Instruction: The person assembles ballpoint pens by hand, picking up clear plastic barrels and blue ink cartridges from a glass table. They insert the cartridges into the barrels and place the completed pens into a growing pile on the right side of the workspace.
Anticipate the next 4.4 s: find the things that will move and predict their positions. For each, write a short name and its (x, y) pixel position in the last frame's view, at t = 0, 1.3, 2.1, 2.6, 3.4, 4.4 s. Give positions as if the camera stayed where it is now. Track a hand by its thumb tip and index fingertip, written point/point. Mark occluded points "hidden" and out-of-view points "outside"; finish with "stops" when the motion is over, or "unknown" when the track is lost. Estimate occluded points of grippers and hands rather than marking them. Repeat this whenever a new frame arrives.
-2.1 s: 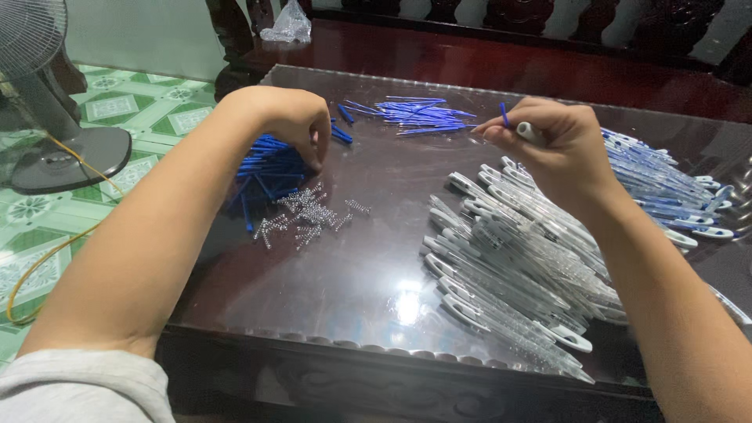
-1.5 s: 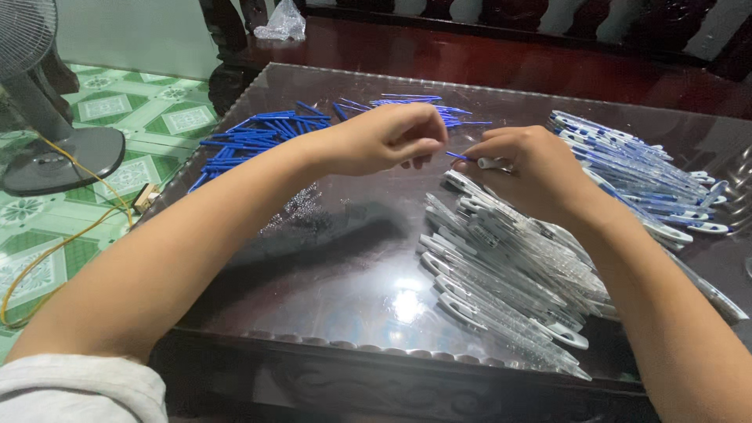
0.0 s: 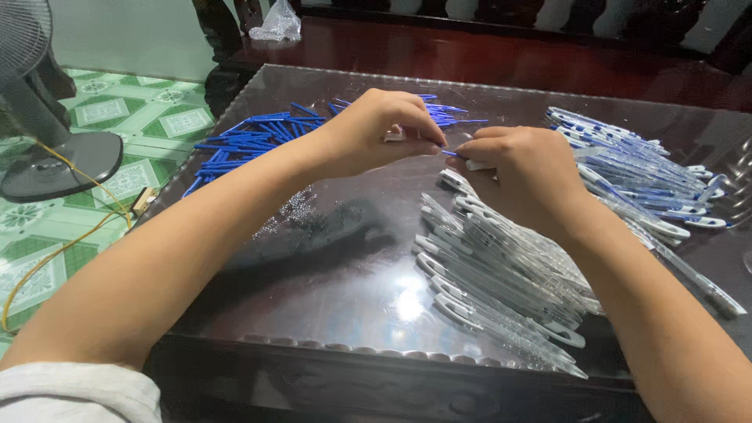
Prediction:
clear pen barrel with white clip: (479, 166) (487, 163) (491, 160) (497, 155) (493, 162) (512, 137)
thin blue ink cartridge: (450, 153) (454, 151) (453, 147) (459, 141) (464, 159) (466, 137)
blue plastic pen plunger: hidden (434, 145) (412, 134) (413, 134) hidden (412, 122)
left hand: (437, 150)/(445, 147) (440, 155)/(445, 146) (443, 154)/(444, 145) (440, 142)/(444, 135) (453, 153)/(461, 153) (436, 130)/(433, 129)
right hand: (465, 162)/(461, 162) (468, 162)/(463, 158) (465, 156)/(462, 152) (474, 149)/(462, 150) (457, 173)/(450, 122) (458, 164)/(457, 122)

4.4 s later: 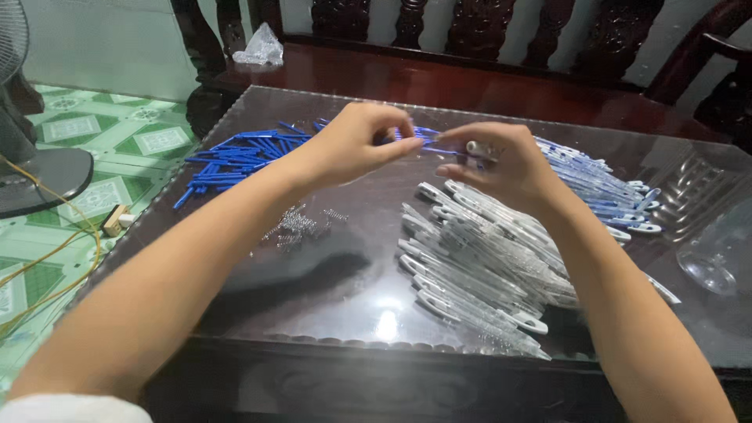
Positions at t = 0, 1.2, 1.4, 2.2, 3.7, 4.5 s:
clear pen barrel with white clip: (479, 150) (458, 155) (450, 154) (448, 150) (552, 149) hidden
thin blue ink cartridge: (442, 150) (423, 148) hidden hidden hidden hidden
left hand: (418, 144)/(415, 143) (411, 147)/(413, 139) (422, 142)/(425, 133) (405, 133)/(396, 138) (344, 133)/(324, 128) (346, 172)/(350, 167)
right hand: (436, 172)/(434, 138) (436, 174)/(432, 138) (441, 160)/(431, 146) (431, 162)/(434, 143) (538, 166)/(534, 140) (464, 194)/(467, 184)

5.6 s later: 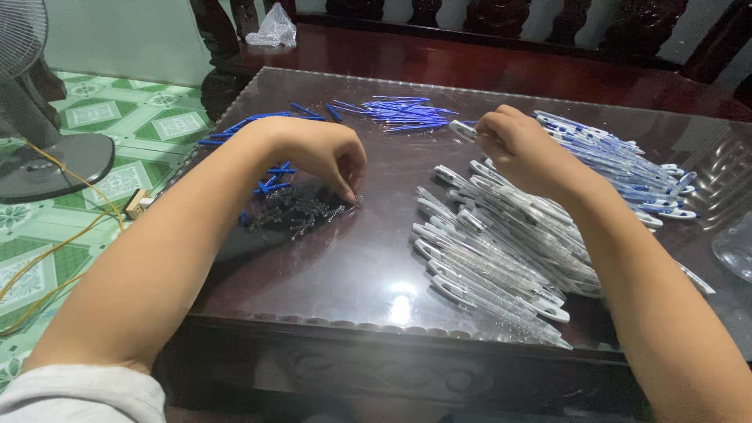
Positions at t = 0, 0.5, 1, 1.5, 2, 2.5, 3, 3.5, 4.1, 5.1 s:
clear pen barrel with white clip: (472, 134) (446, 154) (434, 171) (434, 154) (457, 125) (460, 124) (461, 121) (452, 126) (448, 131) (436, 165)
small metal spring: (353, 206) (378, 165) (388, 182) (402, 168) (417, 154) (434, 137) (436, 137) (433, 139) (430, 133) (405, 161)
left hand: (354, 204)/(356, 196) (375, 168)/(382, 163) (390, 178)/(385, 186) (419, 161)/(417, 163) (416, 135)/(419, 143) (432, 125)/(429, 134) (433, 138)/(440, 130) (429, 141)/(436, 138) (434, 138)/(434, 133) (397, 165)/(410, 159)
right hand: (481, 141)/(480, 141) (451, 158)/(448, 164) (438, 173)/(438, 180) (419, 177)/(425, 173) (432, 147)/(430, 145) (436, 138)/(439, 150) (439, 139)/(439, 145) (433, 145)/(434, 153) (429, 149)/(427, 156) (431, 175)/(430, 164)

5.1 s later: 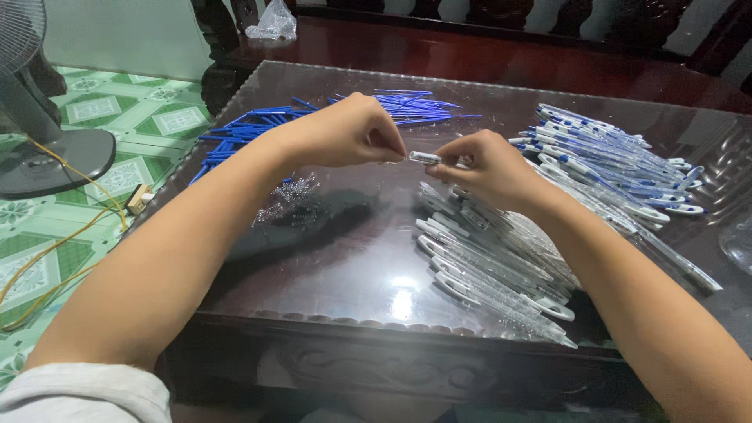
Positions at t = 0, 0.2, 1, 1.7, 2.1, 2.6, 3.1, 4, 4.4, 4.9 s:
clear pen barrel with white clip: (437, 161) (441, 159) (501, 83) (489, 91) (460, 111) (452, 115) (450, 115) (466, 119) stops
thin blue ink cartridge: hidden hidden hidden hidden (416, 28) (404, 62) (402, 80) (420, 87) (420, 91) (418, 102)
blue plastic pen plunger: hidden hidden hidden hidden hidden hidden (330, 121) (322, 122) (326, 121) (374, 80)
left hand: (398, 161)/(411, 155) (399, 155)/(410, 147) (399, 128)/(398, 110) (383, 127)/(386, 126) (434, 68)/(428, 77) (442, 105)/(435, 109) (436, 87)/(432, 107) (317, 132)/(319, 118) (318, 127)/(330, 115) (375, 75)/(390, 52)
right hand: (433, 171)/(431, 160) (437, 170)/(433, 160) (489, 91)/(480, 105) (476, 95)/(468, 113) (461, 114)/(445, 136) (450, 120)/(438, 128) (443, 126)/(427, 88) (458, 119)/(444, 105) (459, 122)/(444, 109) (459, 127)/(442, 115)

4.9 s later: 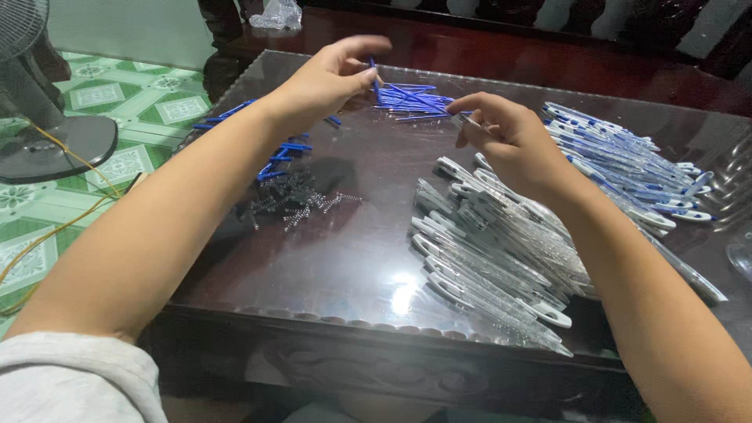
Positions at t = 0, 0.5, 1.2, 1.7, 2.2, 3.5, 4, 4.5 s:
clear pen barrel with white clip: (472, 122) (475, 124) (474, 122) (475, 122) (472, 126) (459, 126) (549, 90) (576, 124)
thin blue ink cartridge: (421, 100) (422, 98) (423, 94) (433, 110) hidden hidden hidden hidden
blue plastic pen plunger: (375, 75) (381, 76) (379, 69) (405, 96) (427, 124) hidden (513, 75) hidden
left hand: (377, 70)/(393, 46) (383, 67)/(389, 62) (381, 62)/(382, 56) (414, 93)/(413, 100) (419, 130)/(430, 129) (440, 102)/(423, 160) (422, 82)/(432, 156) (411, 112)/(404, 144)
right hand: (463, 127)/(445, 114) (465, 126)/(448, 115) (467, 127)/(452, 112) (468, 130)/(450, 101) (471, 130)/(460, 113) (464, 112)/(458, 123) (530, 94)/(535, 80) (555, 148)/(567, 126)

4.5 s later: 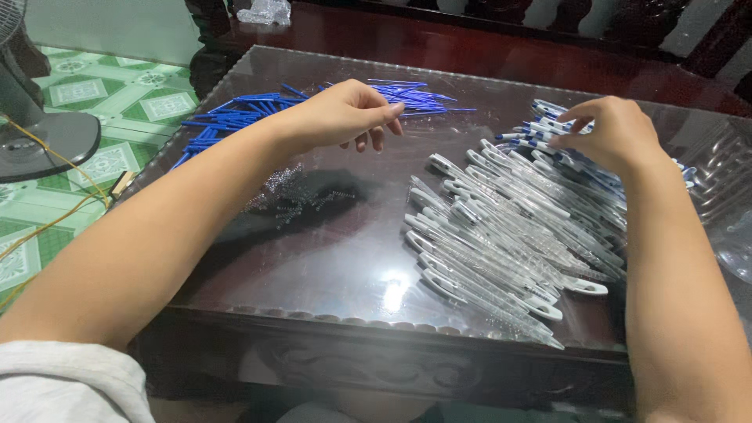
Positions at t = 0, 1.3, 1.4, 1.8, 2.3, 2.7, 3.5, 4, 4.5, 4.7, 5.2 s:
clear pen barrel with white clip: hidden (514, 82) (517, 70) (417, 141) (463, 128) (462, 131) (451, 162) (449, 157) (495, 98) (487, 100) (478, 117)
small metal spring: hidden hidden hidden hidden hidden (410, 186) (418, 165) (423, 150) hidden hidden hidden
left hand: (405, 107)/(398, 140) (437, 138)/(448, 114) (441, 127)/(443, 140) (415, 142)/(388, 151) (377, 199)/(379, 176) (412, 196)/(414, 175) (389, 170)/(411, 165) (416, 156)/(434, 137) (393, 117)/(395, 103) (397, 114)/(398, 105) (387, 113)/(399, 104)
right hand: (546, 144)/(557, 122) (557, 33)/(567, 34) (570, 29)/(572, 31) (442, 143)/(449, 80) (461, 138)/(452, 122) (461, 139)/(451, 124) (450, 169)/(437, 153) (440, 167)/(427, 152) (479, 103)/(471, 102) (472, 106)/(466, 106) (463, 122)/(460, 123)

